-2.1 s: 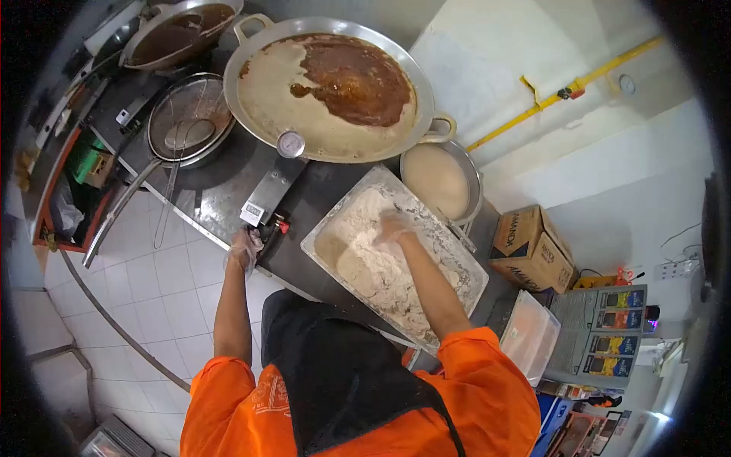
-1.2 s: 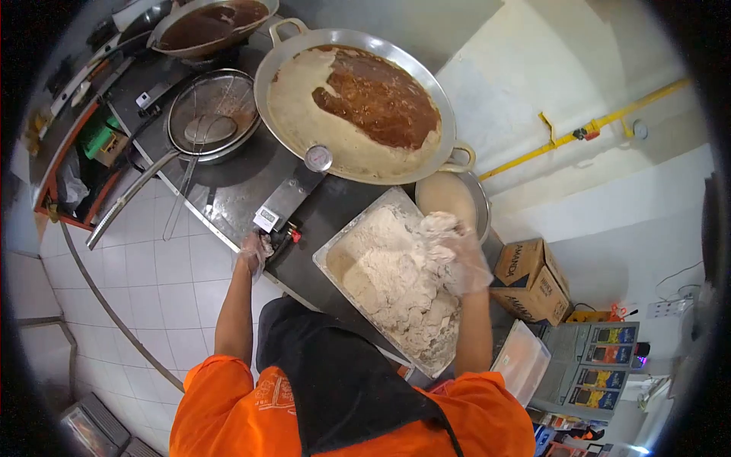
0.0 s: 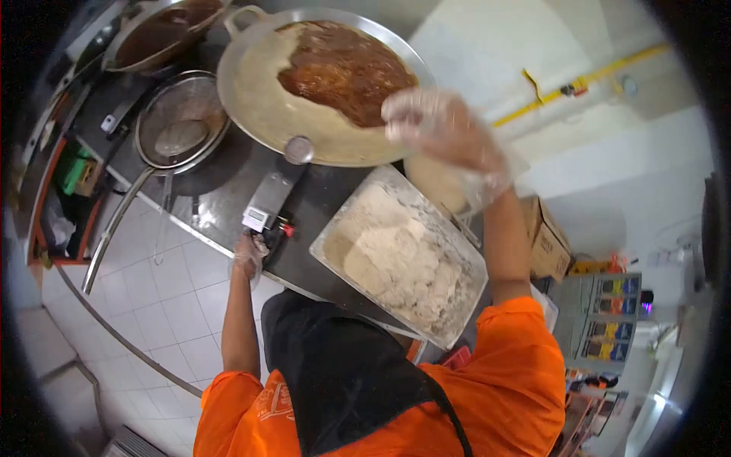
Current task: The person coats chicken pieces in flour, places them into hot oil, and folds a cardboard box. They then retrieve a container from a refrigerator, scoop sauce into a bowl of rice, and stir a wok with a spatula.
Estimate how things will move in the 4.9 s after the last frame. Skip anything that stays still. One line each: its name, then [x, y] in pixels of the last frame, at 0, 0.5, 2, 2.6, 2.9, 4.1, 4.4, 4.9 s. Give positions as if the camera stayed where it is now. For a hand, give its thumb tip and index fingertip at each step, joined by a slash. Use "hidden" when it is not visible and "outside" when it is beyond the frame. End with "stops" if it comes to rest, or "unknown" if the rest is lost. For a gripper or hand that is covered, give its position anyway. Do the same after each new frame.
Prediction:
flour-coated chicken piece: hidden hidden hidden [445, 237] [458, 132] [393, 87] [393, 87] hidden
right hand: [396, 129]/[392, 113] [403, 242]/[407, 237] [414, 245]/[414, 244] [456, 230]/[455, 226] [480, 130]/[472, 126] [433, 254]/[441, 243] [429, 268]/[442, 264] [423, 285]/[424, 263]

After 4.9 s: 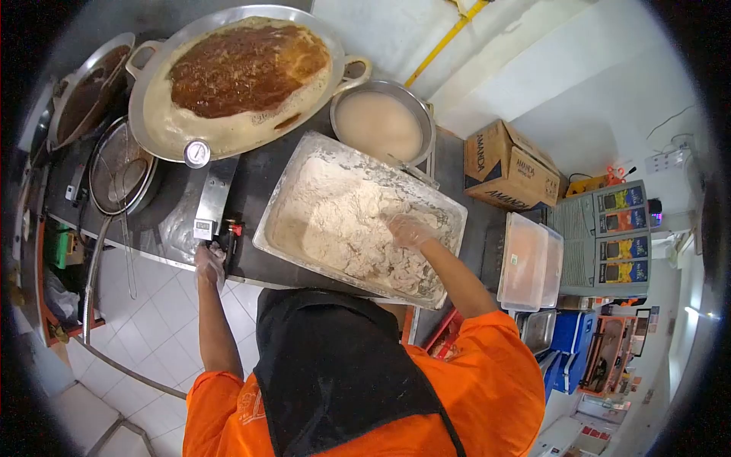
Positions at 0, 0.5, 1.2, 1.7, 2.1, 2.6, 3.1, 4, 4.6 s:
flour-coated chicken piece: hidden hidden [405, 188] [175, 98] [175, 109] [175, 109] hidden hidden hidden
left hand: [202, 238]/[207, 240] [204, 238]/[210, 238] [206, 240]/[210, 237] [204, 240]/[214, 239] [202, 239]/[212, 239] [205, 239]/[210, 241] [186, 252]/[195, 255] [345, 252]/[336, 246] [373, 248]/[380, 237]
right hand: [394, 246]/[389, 222] [387, 241]/[399, 215] [393, 190]/[398, 171] [143, 110]/[148, 98] [146, 90]/[152, 74] [406, 201]/[412, 194] [387, 197]/[398, 201] [398, 230]/[401, 223] [385, 216]/[376, 212]

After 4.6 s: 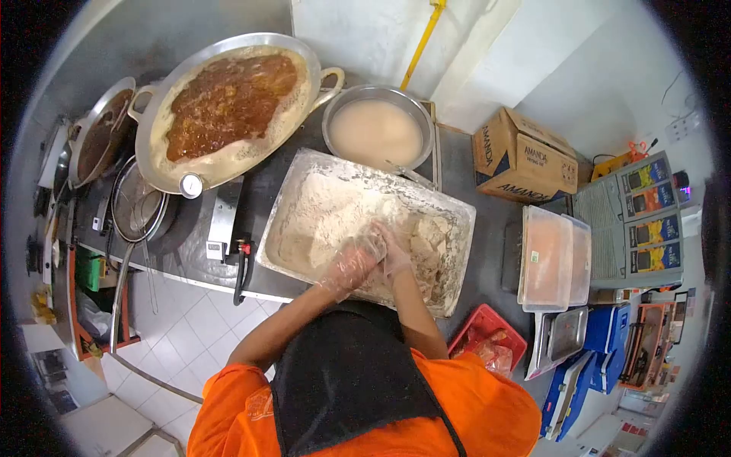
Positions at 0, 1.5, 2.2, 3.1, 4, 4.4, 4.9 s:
flour-coated chicken piece: [372, 240] [237, 126] hidden hidden hidden hidden hidden
flour-coated chicken piece: hidden hidden hidden [427, 277] [383, 226] [345, 172] [208, 69]
left hand: [369, 258]/[376, 247] [330, 256]/[323, 250] [331, 247]/[325, 250] [404, 282]/[405, 275] [383, 227]/[384, 210] [321, 235]/[315, 228] [310, 255]/[308, 246]
right hand: [380, 224]/[375, 221] [253, 83]/[259, 75] [367, 269]/[359, 259] [442, 259]/[451, 251] [382, 245]/[382, 228] [349, 175]/[349, 162] [206, 74]/[216, 60]

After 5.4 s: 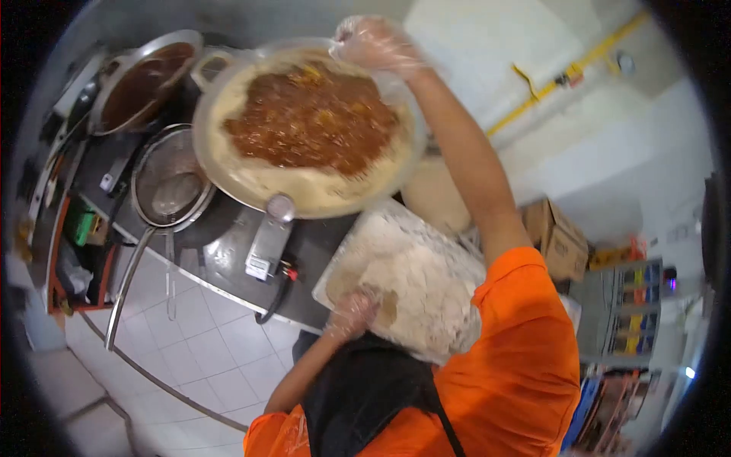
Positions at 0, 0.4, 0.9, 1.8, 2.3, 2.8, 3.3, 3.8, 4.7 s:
flour-coated chicken piece: hidden hidden hidden [438, 298] [436, 239] [243, 149] hidden hidden hidden
left hand: [375, 305]/[374, 297] [383, 304]/[378, 298] [420, 290]/[416, 291] [440, 305]/[435, 289] [373, 292]/[382, 278] [373, 297]/[366, 278] [373, 305]/[371, 289] [408, 314]/[399, 306] [359, 273]/[371, 276]
right hand: [342, 55]/[345, 47] [457, 298]/[464, 286] [445, 295]/[458, 291] [444, 294]/[438, 284] [444, 254]/[449, 231] [252, 162]/[243, 145] [380, 180]/[377, 164] [429, 324]/[436, 316] [450, 314]/[452, 302]

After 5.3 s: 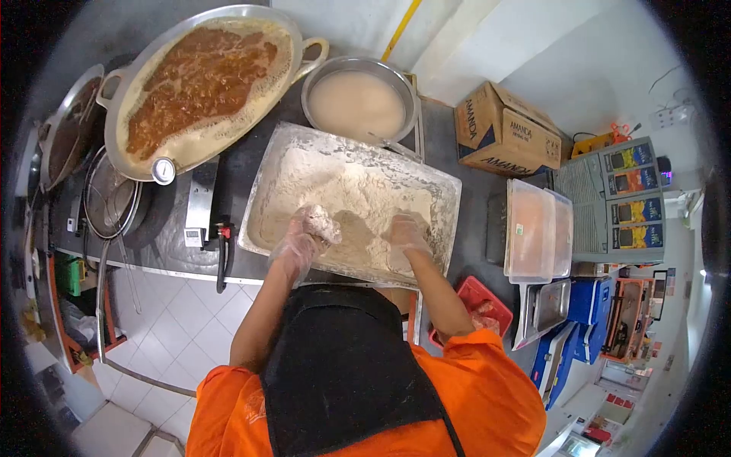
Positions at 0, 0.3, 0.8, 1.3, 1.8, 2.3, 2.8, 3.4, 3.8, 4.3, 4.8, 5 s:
flour-coated chicken piece: [320, 225] [339, 229] [361, 226] [253, 47] [179, 40] [140, 55] hidden hidden hidden hidden hidden hidden
left hand: [306, 208]/[319, 210] [333, 204]/[342, 211] [325, 187]/[344, 195] [291, 226]/[290, 212] [288, 233]/[280, 213] [291, 238]/[292, 215] [307, 234]/[311, 218] [333, 219]/[338, 227] [324, 229]/[317, 230] [344, 256]/[342, 247] [336, 254]/[339, 239] [341, 252]/[338, 239]
right hand: [383, 232]/[397, 220] [394, 221]/[397, 210] [372, 218]/[369, 207] [272, 22]/[263, 18] [167, 35]/[175, 31] [175, 14]/[178, 13] [413, 244]/[417, 237] [392, 241]/[401, 227] [383, 251]/[395, 253] [340, 221]/[355, 209] [360, 242]/[363, 229] [370, 225]/[373, 218]

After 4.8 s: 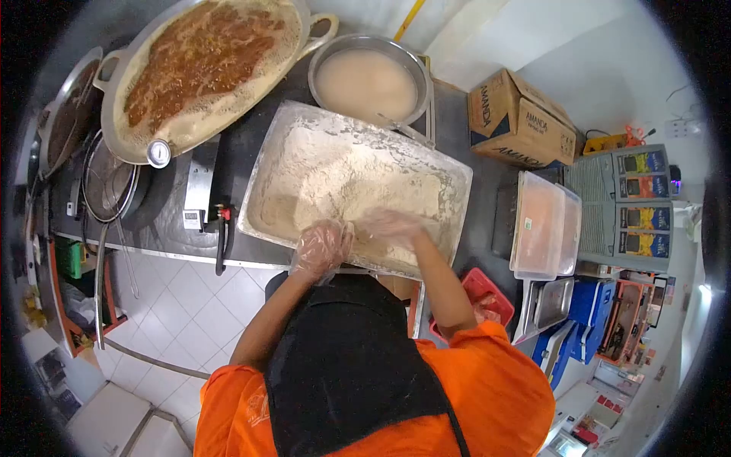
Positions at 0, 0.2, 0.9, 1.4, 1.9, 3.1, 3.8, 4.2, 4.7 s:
left hand: [339, 241]/[342, 224] [344, 239]/[342, 225] [334, 221]/[322, 215] [312, 213]/[311, 216] [304, 222]/[299, 206] [306, 221]/[300, 218] stops
right hand: [364, 227]/[368, 213] [375, 210]/[379, 203] [362, 229]/[363, 202] [368, 178]/[378, 162] [317, 211]/[328, 205] [344, 195]/[357, 182] [328, 208]/[342, 187] [342, 194]/[349, 175] [354, 218]/[361, 198]

